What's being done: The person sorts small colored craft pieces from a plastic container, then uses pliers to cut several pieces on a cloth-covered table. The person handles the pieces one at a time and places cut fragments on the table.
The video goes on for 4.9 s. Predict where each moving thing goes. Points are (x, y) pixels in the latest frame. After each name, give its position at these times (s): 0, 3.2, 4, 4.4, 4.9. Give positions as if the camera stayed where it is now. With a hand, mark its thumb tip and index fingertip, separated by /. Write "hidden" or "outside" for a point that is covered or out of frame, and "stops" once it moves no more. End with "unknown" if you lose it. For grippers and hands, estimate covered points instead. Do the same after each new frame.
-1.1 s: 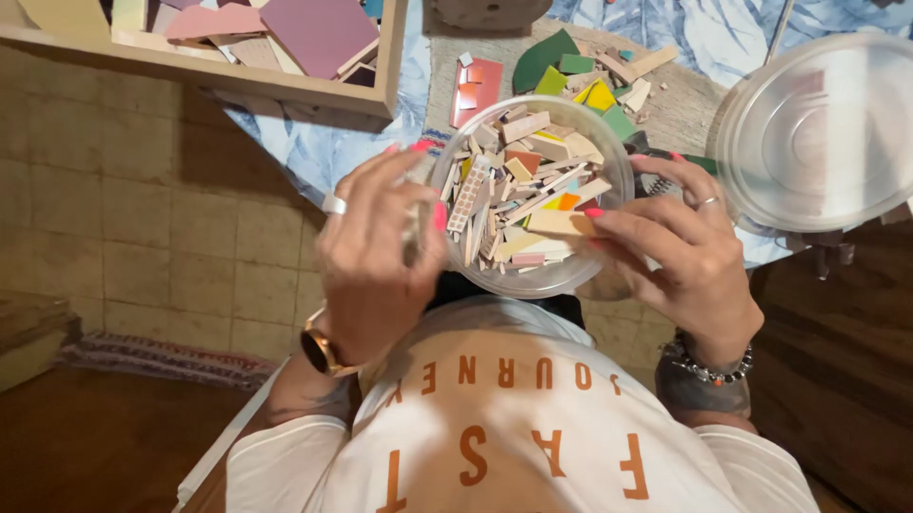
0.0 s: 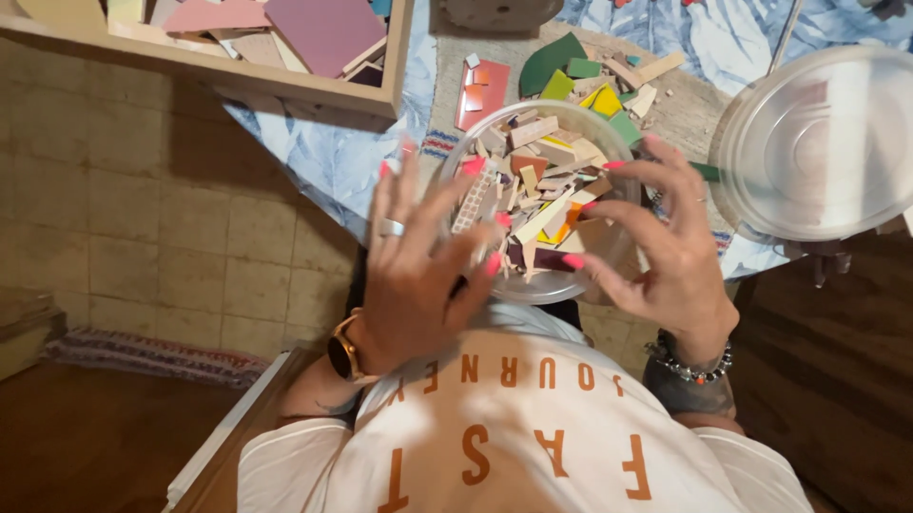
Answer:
clear plastic tub of tile pieces: (539, 200) (519, 212) (506, 212) stops
left hand: (498, 257)/(497, 229) (476, 252)/(498, 227) (445, 235)/(415, 182) (443, 236)/(419, 174) (441, 235)/(422, 171)
right hand: (574, 258)/(594, 214) (864, 155)/(862, 144) (468, 240)/(444, 211) (495, 269)/(465, 219) (516, 276)/(497, 226)

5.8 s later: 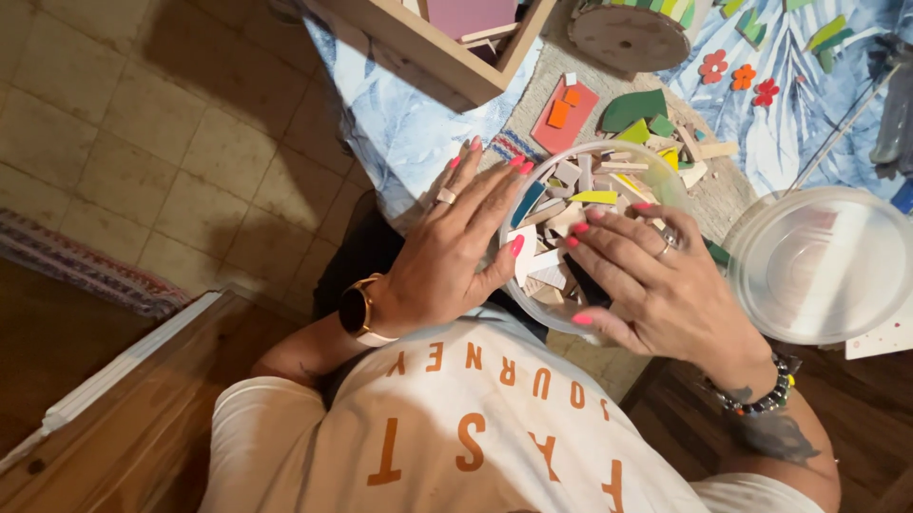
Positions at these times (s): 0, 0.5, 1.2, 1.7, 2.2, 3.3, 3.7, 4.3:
clear plastic tub of tile pieces: (592, 235) (590, 238) (602, 235) stops
black rectangular tile: (589, 282) (577, 319) stops
right hand: (568, 316)/(567, 243) (628, 205)/(631, 179) (585, 283)/(560, 234) (602, 255)/(599, 216) (627, 245)/(609, 235) (597, 177)/(615, 149) (641, 176)/(644, 170) (599, 196)/(615, 166)

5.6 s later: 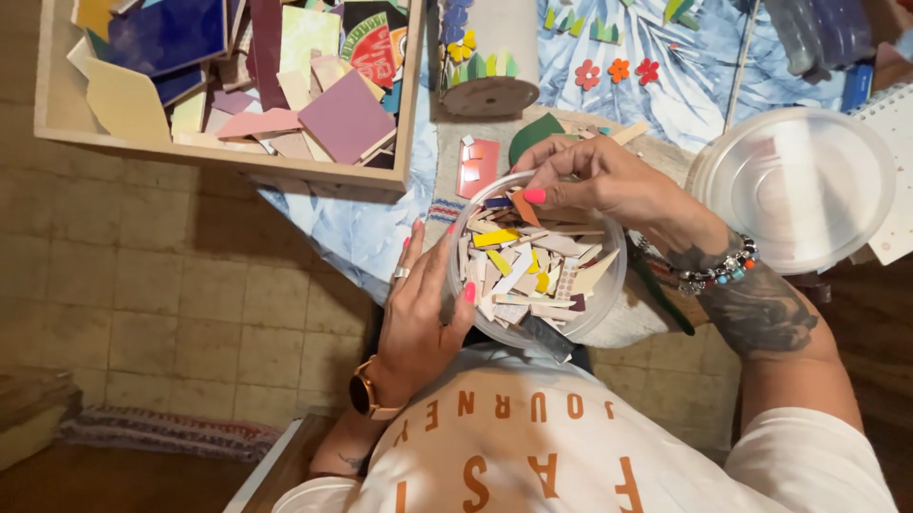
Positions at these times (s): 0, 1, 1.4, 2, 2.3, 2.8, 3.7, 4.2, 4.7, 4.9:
orange-brown tile piece: (525, 208) hidden hidden (541, 252) stops
right hand: (529, 203)/(527, 209) (528, 213)/(520, 195) (502, 224)/(484, 207) (545, 232)/(509, 220) (555, 241)/(508, 222) (521, 220)/(498, 198) (499, 225)/(512, 211) (510, 214)/(511, 207) (554, 231)/(574, 221) (545, 234)/(585, 174)

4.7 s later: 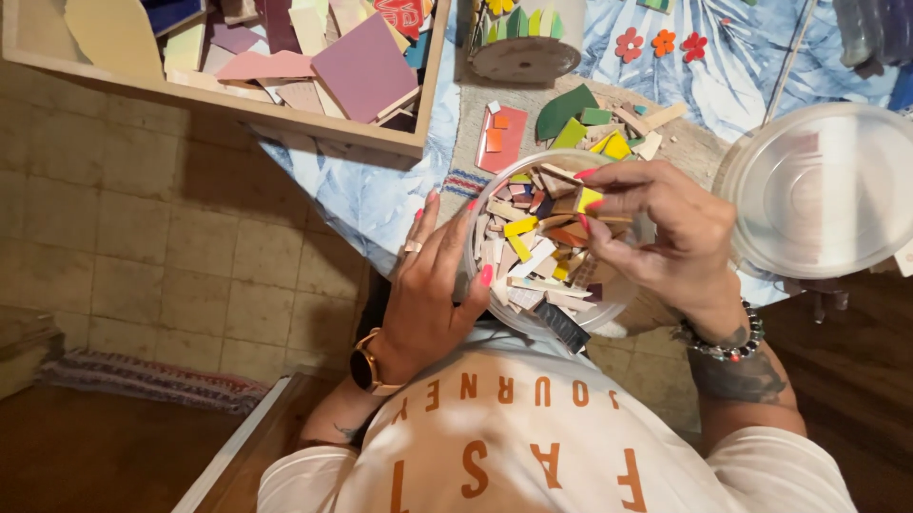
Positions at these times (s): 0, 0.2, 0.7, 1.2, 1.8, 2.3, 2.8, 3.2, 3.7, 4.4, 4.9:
small yellow square tile: (589, 201) (581, 197) (586, 194) (580, 284) stops
left hand: (480, 275)/(471, 207) (479, 274)/(471, 206) (479, 277)/(471, 207) (479, 275)/(471, 207) (483, 277)/(471, 207) (485, 271)/(470, 208) (489, 267)/(473, 205) (485, 273)/(470, 208) (485, 276)/(470, 213) (490, 283)/(464, 216) (582, 316)/(575, 245)
right hand: (583, 217)/(609, 209) (573, 219)/(628, 158) (578, 213)/(640, 149) (605, 242)/(611, 209) (596, 203)/(593, 175) (557, 219)/(558, 194) (575, 269)/(579, 249) (568, 199)/(525, 184) (573, 218)/(524, 183) (562, 185)/(538, 186) (588, 254)/(595, 225)

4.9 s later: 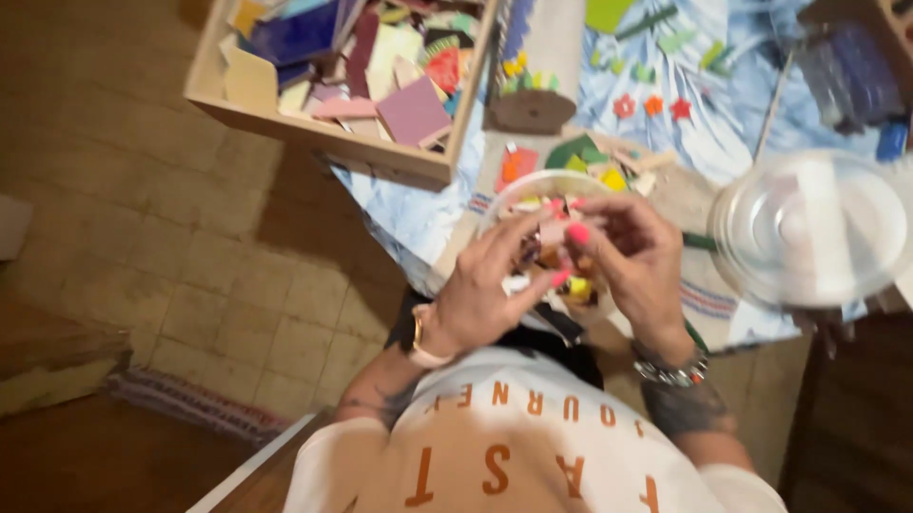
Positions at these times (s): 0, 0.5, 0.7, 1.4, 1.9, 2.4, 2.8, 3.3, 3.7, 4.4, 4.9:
small pink rectangular tile: (556, 231) (555, 237) (558, 237) (641, 231) (675, 203) stops
left hand: (563, 276)/(552, 207) (551, 261)/(561, 219) (551, 262)/(562, 221) (529, 247)/(532, 204) (530, 202)/(537, 175) (528, 199)/(534, 177) (488, 194)/(505, 179) (521, 277)/(511, 204) (536, 305)/(524, 240) (508, 279)/(517, 263) (507, 253)/(521, 237)
right hand: (571, 230)/(578, 209) (582, 247)/(579, 231) (601, 246)/(584, 231) (654, 232)/(661, 219) (695, 199)/(698, 187) (712, 219)/(709, 200) (659, 226)/(663, 214) (567, 356)/(578, 273) (566, 301)/(576, 284) (599, 319)/(592, 292) (555, 297)/(552, 287)

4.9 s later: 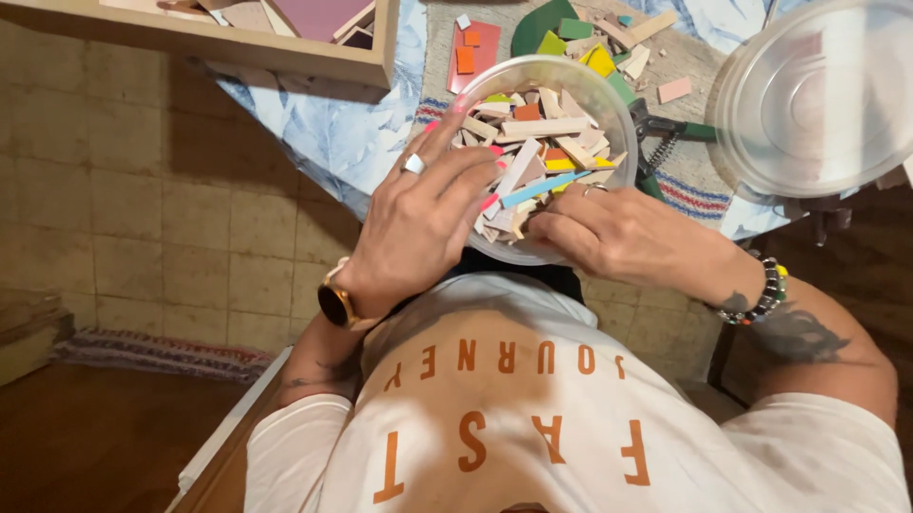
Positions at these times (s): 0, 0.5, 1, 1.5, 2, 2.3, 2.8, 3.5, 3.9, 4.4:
narrow pink tile piece: hidden hidden hidden hidden hidden hidden hidden (720, 108) (681, 90) (682, 93)
long light blue tile strip: (545, 187) (517, 136) stops
left hand: (483, 191)/(499, 168) (441, 187)/(487, 135) (506, 203)/(516, 183) (497, 226)/(508, 230) (487, 224)/(498, 225) (478, 223)/(490, 226) (483, 223)/(486, 223) (468, 215)/(506, 207) (471, 155)/(506, 160) (443, 148)/(481, 154)
right hand: (544, 235)/(540, 223) (546, 182)/(543, 161) (574, 163)/(574, 133) (581, 184)/(578, 165) (544, 225)/(546, 225) (543, 192)/(544, 203) (536, 210)/(537, 211) (727, 114)/(724, 105) (704, 94)/(706, 82) (729, 138)/(729, 108)

